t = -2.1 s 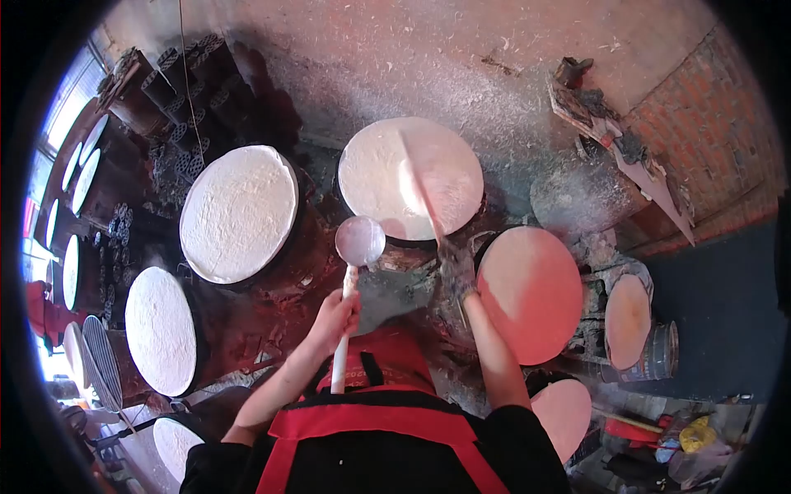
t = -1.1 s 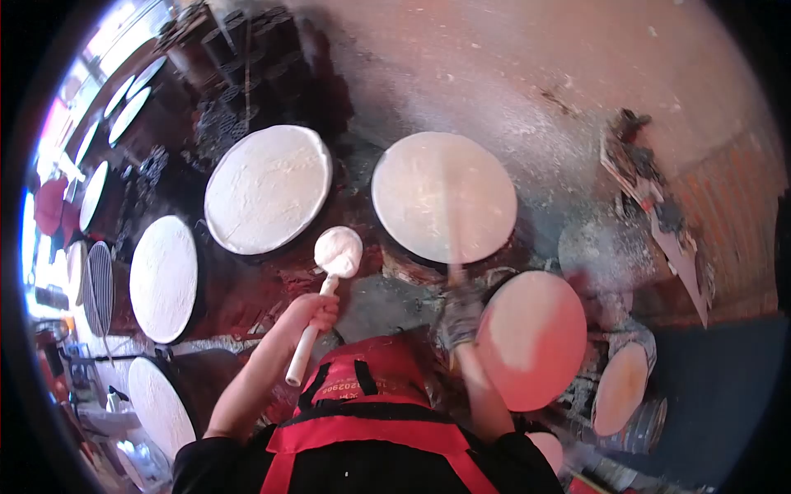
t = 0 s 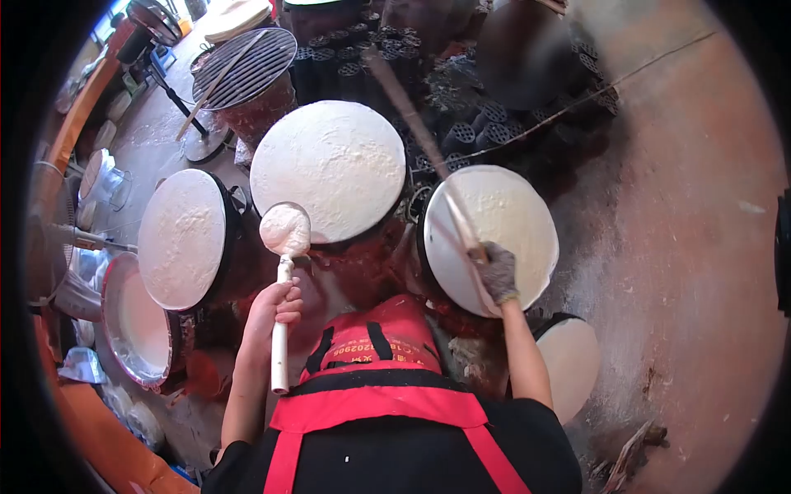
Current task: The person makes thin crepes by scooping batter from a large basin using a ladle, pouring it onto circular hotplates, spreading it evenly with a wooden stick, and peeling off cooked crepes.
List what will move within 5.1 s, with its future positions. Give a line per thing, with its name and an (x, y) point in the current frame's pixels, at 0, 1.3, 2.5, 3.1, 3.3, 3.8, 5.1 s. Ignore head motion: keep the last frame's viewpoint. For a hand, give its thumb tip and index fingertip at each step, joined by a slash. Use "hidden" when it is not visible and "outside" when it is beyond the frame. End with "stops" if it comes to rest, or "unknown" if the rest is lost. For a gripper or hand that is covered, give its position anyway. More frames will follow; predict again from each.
metal ladle with white handle: (284, 272) (121, 215) (549, 258) (555, 210) (497, 234) (365, 285) (394, 341)
long flat wooden stick: (442, 173) (275, 56) (548, 323) (546, 278) (522, 304) (510, 263) (541, 267)
large thin round crepe: (491, 241) (238, 70) stops
left hand: (287, 282)/(295, 281) (123, 220)/(126, 218) (539, 271)/(537, 260) (546, 227)/(546, 217) (499, 249)/(491, 255) (380, 294)/(373, 303) (414, 337)/(417, 332)
right hand: (473, 253)/(478, 253) (258, 74)/(265, 81) (526, 366)/(537, 350) (533, 300)/(542, 289) (500, 326)/(510, 314) (509, 288)/(507, 277) (532, 301)/(532, 290)

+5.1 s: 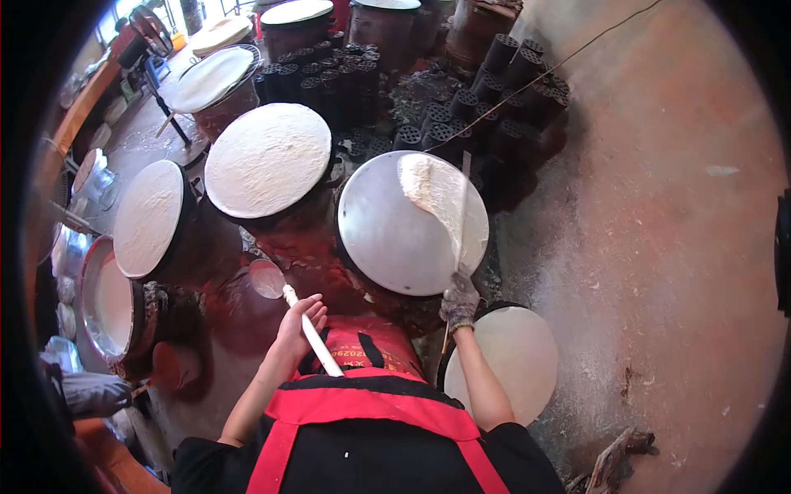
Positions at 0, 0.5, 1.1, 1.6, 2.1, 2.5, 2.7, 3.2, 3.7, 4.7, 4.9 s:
metal ladle with white handle: (293, 301) (298, 312) (297, 324) (272, 290) (182, 305) (190, 316) (200, 320) (241, 319) (288, 320) (273, 302) (272, 300)
long flat wooden stick: (460, 241) (455, 233) (419, 252) (407, 306) (325, 189) (332, 280) (362, 291) (395, 299) (406, 293) stops
left hand: (311, 299)/(319, 298) (316, 310)/(323, 309) (316, 324)/(321, 324) (286, 302)/(294, 305) (193, 317)/(199, 314) (201, 325)/(207, 325) (210, 328)/(218, 329) (255, 331)/(262, 333) (304, 333)/(310, 332) (280, 317)/(279, 314) (280, 318)/(279, 315)
right hand: (452, 277)/(452, 266) (460, 273)/(457, 253) (461, 292)/(449, 275) (428, 367)/(426, 349) (314, 201)/(306, 204) (325, 296)/(317, 296) (359, 300)/(339, 300) (389, 318)/(372, 320) (412, 329)/(404, 328) (402, 308)/(406, 296) (394, 318)/(403, 305)

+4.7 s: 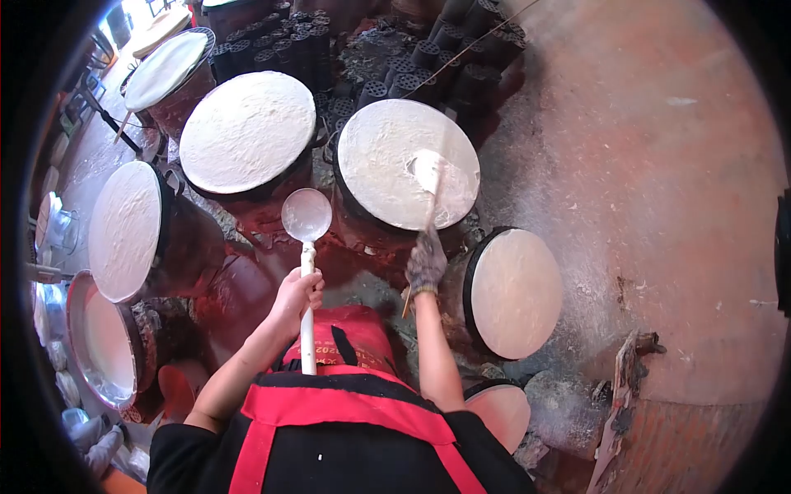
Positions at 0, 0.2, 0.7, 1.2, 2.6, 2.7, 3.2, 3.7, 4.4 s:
metal ladle with white handle: (308, 262) (306, 259) (330, 222) (368, 193) (124, 312) (112, 303) (95, 291) (76, 294) (105, 374)
long flat wooden stick: (429, 226) (422, 228) (408, 236) (415, 235) (173, 188) (163, 158) outside (206, 42) (67, 279)
large thin round crepe: (247, 132) (247, 132) (247, 132) (247, 132) (247, 132) (247, 132) (170, 40) (172, 71) (166, 69)
left hand: (319, 275)/(317, 273) (320, 276)/(318, 273) (338, 237)/(334, 236) (378, 193)/(377, 196) (125, 310)/(129, 312) (115, 303)/(119, 303) (96, 293)/(99, 286) (76, 298)/(79, 289) (105, 371)/(106, 372)
right hand: (426, 242)/(424, 232) (416, 255)/(421, 242) (411, 280)/(418, 262) (412, 264)/(409, 253) (216, 165)/(216, 158) (203, 129)/(207, 127) outside (191, 63)/(198, 67) (65, 265)/(71, 264)

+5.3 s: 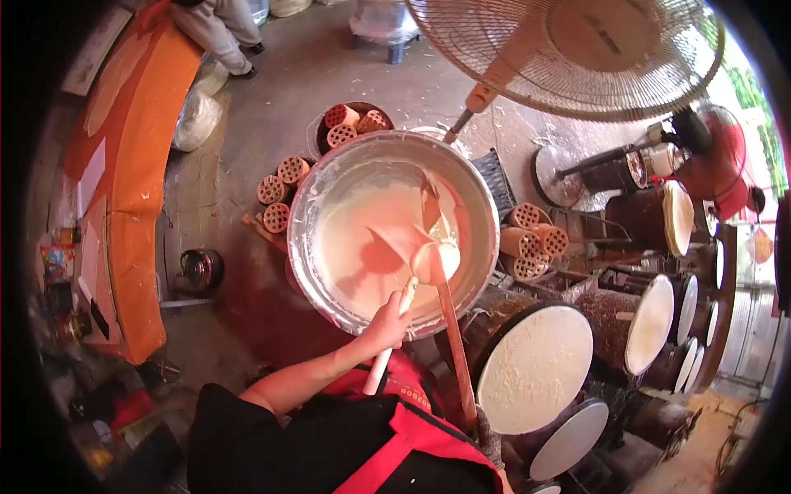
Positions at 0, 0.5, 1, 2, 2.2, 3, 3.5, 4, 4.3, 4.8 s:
metal ladle with white handle: (408, 296) (407, 209) (426, 214) (397, 349) outside (359, 409) outside outside (570, 490) outside
long flat wooden stick: (449, 309) (450, 270) (464, 313) (450, 352) (502, 398) (441, 419) (557, 485) outside (547, 484) (557, 487)
left hand: (408, 307)/(405, 294) (411, 200)/(408, 190) (420, 220)/(421, 212) (412, 352)/(424, 333) outside (377, 407)/(365, 408) outside outside (565, 493)/(570, 488) outside
right hand: (472, 424)/(478, 405) (450, 318)/(458, 302) (454, 376)/(463, 361) (461, 411)/(472, 390) (478, 444)/(495, 425) (451, 460)/(462, 450) outside outside (525, 491)/(533, 487) (541, 492)/(548, 489)

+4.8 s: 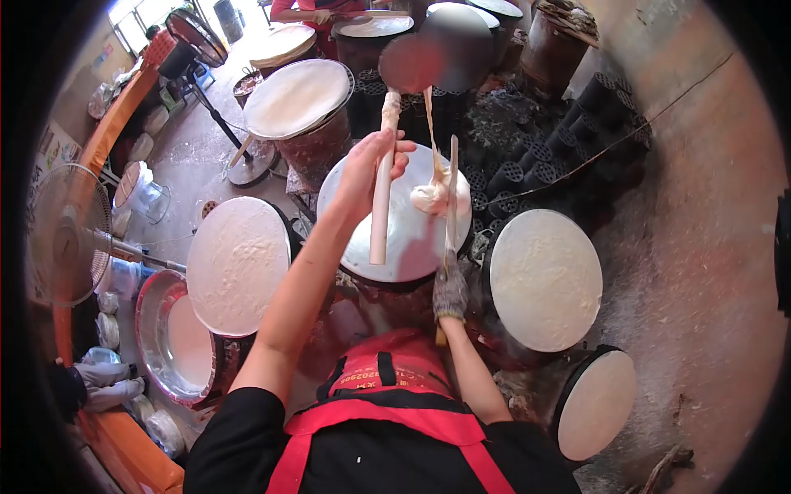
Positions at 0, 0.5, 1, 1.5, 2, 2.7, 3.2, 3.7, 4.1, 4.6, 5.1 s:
metal ladle with white handle: (388, 133) (335, 256) (309, 295) (334, 295) (348, 296) (361, 287) (355, 319) (310, 269) (266, 342) (235, 378) (267, 372)
long flat wooden stick: (450, 235) (436, 256) (426, 253) (398, 227) (403, 226) (442, 222) (421, 199) (415, 250) (392, 289) (328, 278) (338, 280)
left hand: (388, 135)/(402, 140) (345, 271)/(343, 280) (319, 311)/(319, 315) (343, 313)/(339, 316) (361, 304)/(360, 308) (366, 296)/(378, 298) (359, 324)/(368, 325) (311, 288)/(326, 294) (270, 354)/(276, 361) (240, 388)/(247, 392) (273, 383)/(279, 387)
right hand: (442, 268)/(452, 252) (430, 286)/(435, 270) (419, 266)/(425, 248) (403, 252)/(408, 237) (419, 254)/(418, 241) (464, 235)/(457, 227) (455, 221)/(445, 217) (453, 283)/(448, 271) (399, 329)/(381, 317) (326, 290)/(326, 288) (353, 300)/(353, 294)

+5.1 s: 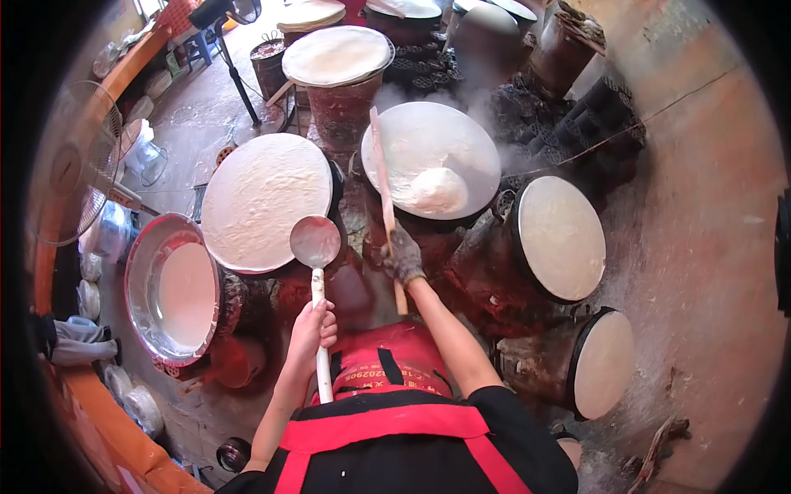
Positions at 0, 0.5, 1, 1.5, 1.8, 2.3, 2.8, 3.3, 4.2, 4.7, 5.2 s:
metal ladle with white handle: (318, 289) (381, 270) (424, 255) (421, 236) (419, 252) (412, 207) (424, 201) (364, 282) (189, 366) (177, 333) (185, 239)
long flat wooden stick: (387, 210) (427, 227) (492, 187) (458, 192) (472, 196) (495, 214) (497, 195) (443, 217) (193, 287) (203, 77) outside
large thin round crepe: (266, 203) (266, 203) (266, 203) (266, 203) (266, 203) (266, 203) (266, 203) (266, 203) (266, 203) (265, 122) (321, 25)
left hand: (323, 303)/(329, 308) (386, 284)/(392, 289) (427, 269)/(434, 273) (424, 247)/(429, 254) (424, 261)/(428, 266) (422, 212)/(419, 218) (433, 208)/(435, 212) (368, 287)/(373, 289) (195, 367)/(199, 370) (187, 333)/(189, 334) (186, 240)/(191, 238)
right hand: (401, 229)/(399, 226) (452, 255)/(445, 256) (497, 204)/(488, 213) (474, 222)/(471, 206) (481, 227)/(486, 209) (491, 259)/(495, 240) (487, 240)/(487, 224) (469, 262)/(470, 247) (227, 276)/(235, 265) (210, 92)/(223, 87) (382, 19)/(381, 10)

